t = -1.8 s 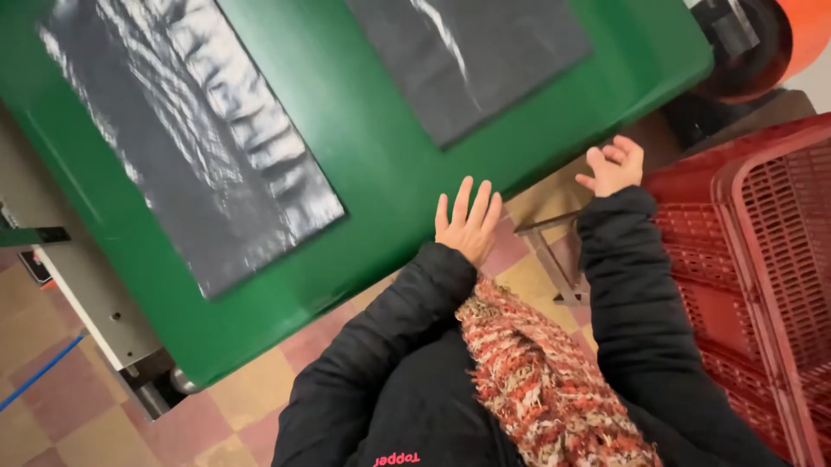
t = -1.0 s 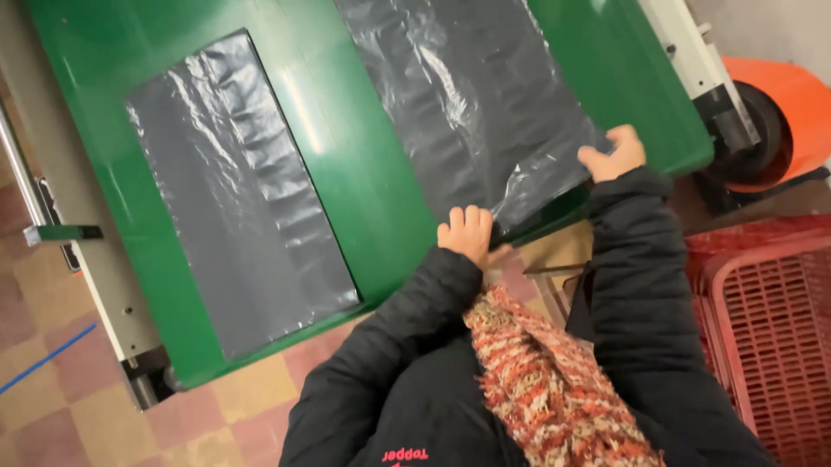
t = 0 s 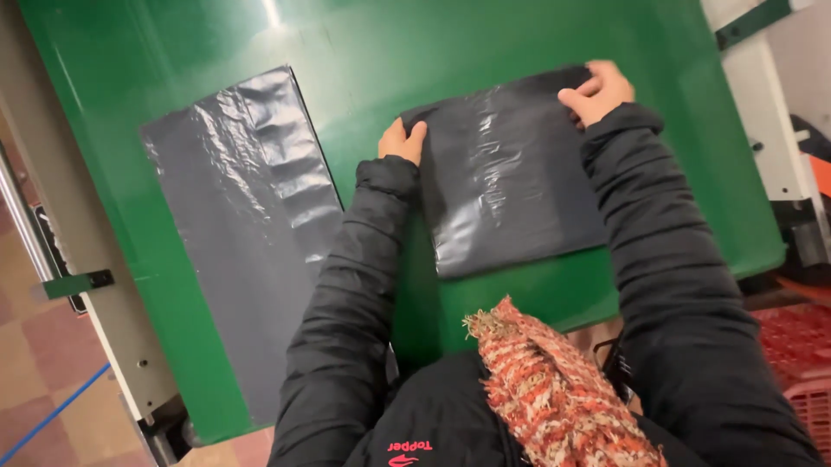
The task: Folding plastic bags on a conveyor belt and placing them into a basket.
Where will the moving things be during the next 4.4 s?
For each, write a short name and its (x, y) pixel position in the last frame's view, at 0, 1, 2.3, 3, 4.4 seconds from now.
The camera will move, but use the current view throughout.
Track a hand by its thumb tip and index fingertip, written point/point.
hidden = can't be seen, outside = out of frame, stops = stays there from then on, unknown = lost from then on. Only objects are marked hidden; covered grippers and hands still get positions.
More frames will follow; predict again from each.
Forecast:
dark gray plastic bag: (510, 175) (514, 201) (466, 210) (478, 200) (532, 189)
left hand: (422, 123)/(413, 115) (429, 182)/(421, 182) (134, 292)/(91, 295) (115, 312)/(87, 314) (461, 192)/(449, 190)
right hand: (563, 93)/(580, 65) (439, 186)/(447, 185) (514, 183)/(522, 173) (446, 208)/(453, 186) (458, 210)/(468, 210)

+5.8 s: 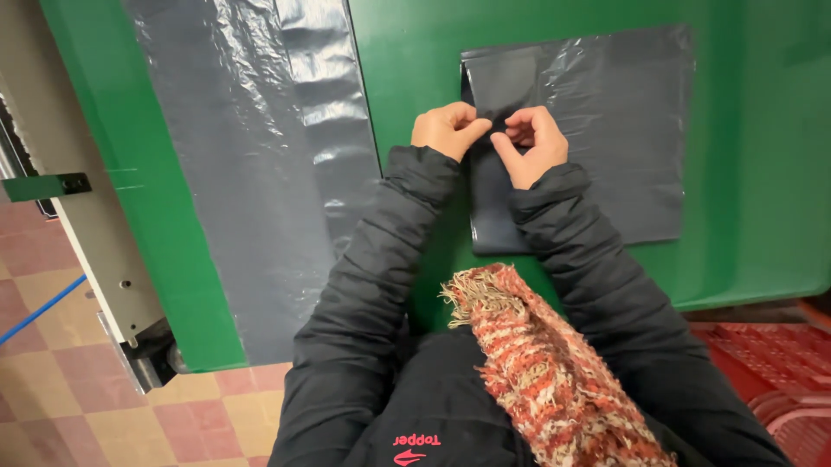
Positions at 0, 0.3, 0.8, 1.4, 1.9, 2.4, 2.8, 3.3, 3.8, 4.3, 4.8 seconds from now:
dark gray plastic bag: (579, 140) (575, 137) (572, 138) (579, 131) (596, 136) (604, 133) (602, 136) (599, 133) (603, 125) (625, 91) (613, 110)
left hand: (484, 121)/(471, 122) (487, 126)/(481, 134) (482, 123)/(479, 127) (477, 114)/(468, 120) (504, 95)/(483, 114) (494, 82)/(491, 95) (490, 76)/(489, 92) (494, 65)/(493, 76) (485, 45)/(501, 59) (480, 21)/(502, 28) (495, 25)/(516, 27)
right hand: (495, 136)/(512, 123) (485, 141)/(500, 124) (499, 135)/(502, 135) (511, 124)/(514, 126) (504, 143)/(512, 145) (503, 151)/(512, 156) (500, 159)/(506, 163) (477, 179)/(490, 181) (471, 190)/(482, 186) (475, 176)/(486, 168) (498, 167)/(500, 161)

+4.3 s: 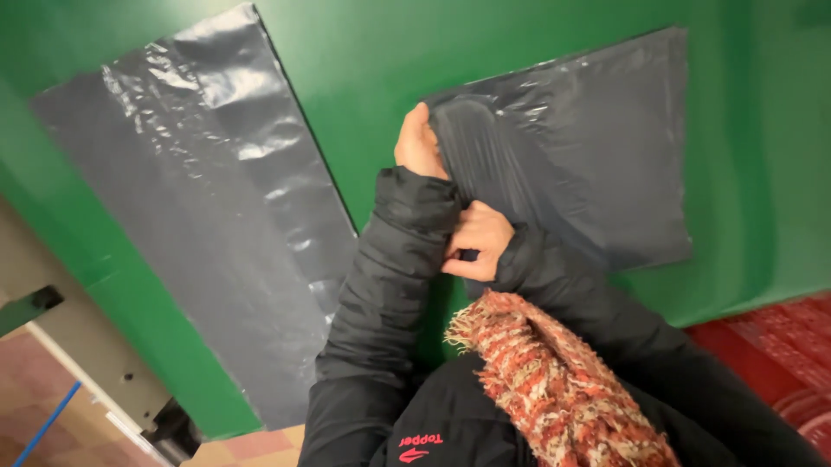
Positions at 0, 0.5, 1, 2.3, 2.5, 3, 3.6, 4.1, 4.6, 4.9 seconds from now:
dark gray plastic bag: (569, 162) (559, 180) (546, 126) (513, 150) (512, 156) (500, 172) (511, 199) (519, 180) (525, 192) (542, 174)
left hand: (422, 115)/(443, 120) (435, 121)/(456, 116) (444, 104)/(443, 102) (603, 198)/(603, 178) (599, 228)/(620, 183) (589, 236)/(607, 188) (597, 252)/(621, 208) (392, 184)/(455, 165) (420, 210)/(410, 194) (442, 282)/(425, 266)
right hand: (445, 267)/(453, 259) (459, 266)/(460, 261) outside (597, 84)/(588, 91) (594, 60)/(572, 79) (591, 52)/(570, 65) (590, 96)/(604, 91) (621, 130)/(629, 125) (617, 216)/(609, 201) (570, 298)/(556, 283)

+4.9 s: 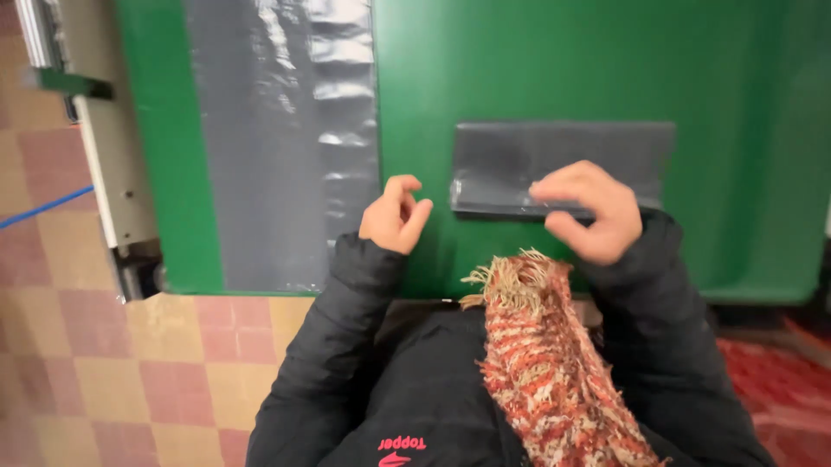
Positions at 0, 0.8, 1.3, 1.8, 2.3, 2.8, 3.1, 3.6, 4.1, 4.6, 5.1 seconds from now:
dark gray plastic bag: (288, 117) (288, 117) (308, 179) (310, 190) (305, 207) (309, 208) (313, 208) (322, 204) (329, 202) (345, 184) (333, 187)
left hand: (427, 204)/(415, 185) (205, 296)/(196, 286) (231, 304)/(224, 298) (231, 296)/(229, 293) (208, 276)/(211, 278) (228, 272)/(223, 279) (240, 272)/(242, 273) (249, 272)/(233, 286) (221, 256)/(231, 236) (254, 257)/(277, 248) (260, 271)/(258, 278)
right hand: (550, 218)/(543, 196) (293, 317)/(249, 284) (272, 298)/(255, 293) (259, 293)/(260, 287) (246, 303)/(247, 297) (251, 302)/(249, 298) (237, 300)/(245, 285) (254, 251)/(267, 252) (266, 259)/(276, 258) (228, 198)/(230, 196) (225, 183)/(233, 188)

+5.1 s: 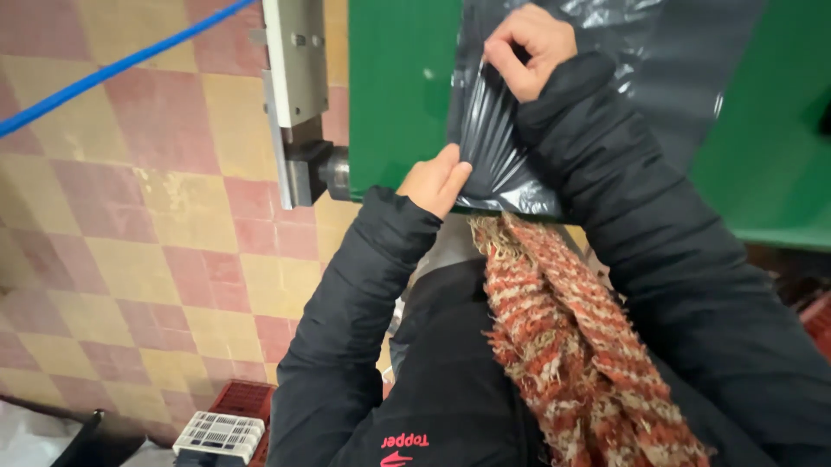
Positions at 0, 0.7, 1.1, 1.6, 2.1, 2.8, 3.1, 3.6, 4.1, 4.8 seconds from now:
dark gray plastic bag: (597, 91) (584, 125) (576, 110) (591, 138) (681, 96) outside outside (630, 30) (617, 78) (632, 96)
left hand: (467, 167)/(453, 172) (482, 223)/(486, 198) (486, 232)/(500, 203) (490, 206)/(496, 206) (498, 242)/(505, 232) outside outside outside (595, 66)/(619, 1) (570, 155)/(564, 145)
right hand: (491, 42)/(495, 54) (659, 208)/(690, 198) (597, 208)/(632, 206) (570, 257)/(616, 212) (687, 256)/(689, 239) outside outside (721, 90)/(732, 76) (573, 57)/outside (555, 177)/(557, 137)

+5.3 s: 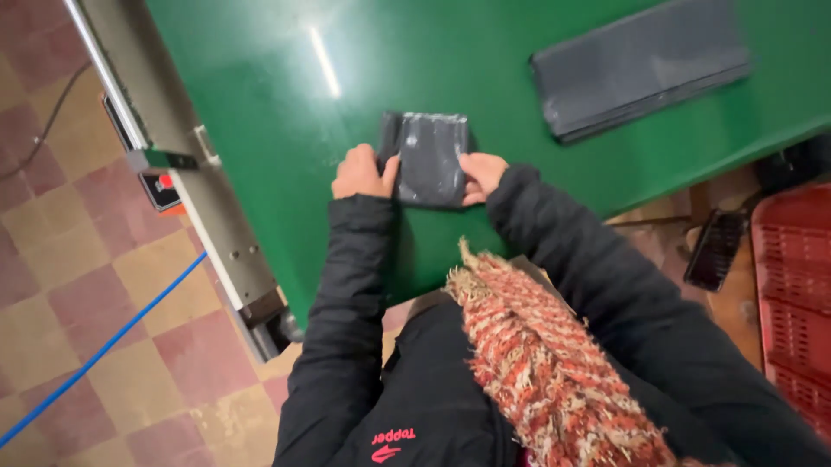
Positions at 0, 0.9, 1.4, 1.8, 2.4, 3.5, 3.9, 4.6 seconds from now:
dark gray plastic bag: (640, 67) (552, 135) (538, 128) (407, 173) (355, 181) (800, 270) (774, 217) hidden
dark gray plastic bag: (426, 160) (316, 209) (316, 209) (316, 209) (377, 189) (777, 273) (754, 222) hidden
left hand: (400, 156)/(379, 160) (506, 139)/(504, 164) (507, 118)/(486, 106) (394, 176)/(373, 173) (354, 165)/(325, 158) (532, 253)/(516, 265) (480, 261)/(466, 279) (186, 262)/(169, 271)
right hand: (469, 158)/(460, 168) (526, 216)/(511, 192) (563, 142)/(548, 144) (465, 164)/(466, 142) (401, 168)/(412, 140) (799, 286)/outside (804, 237)/outside (720, 178)/(728, 168)

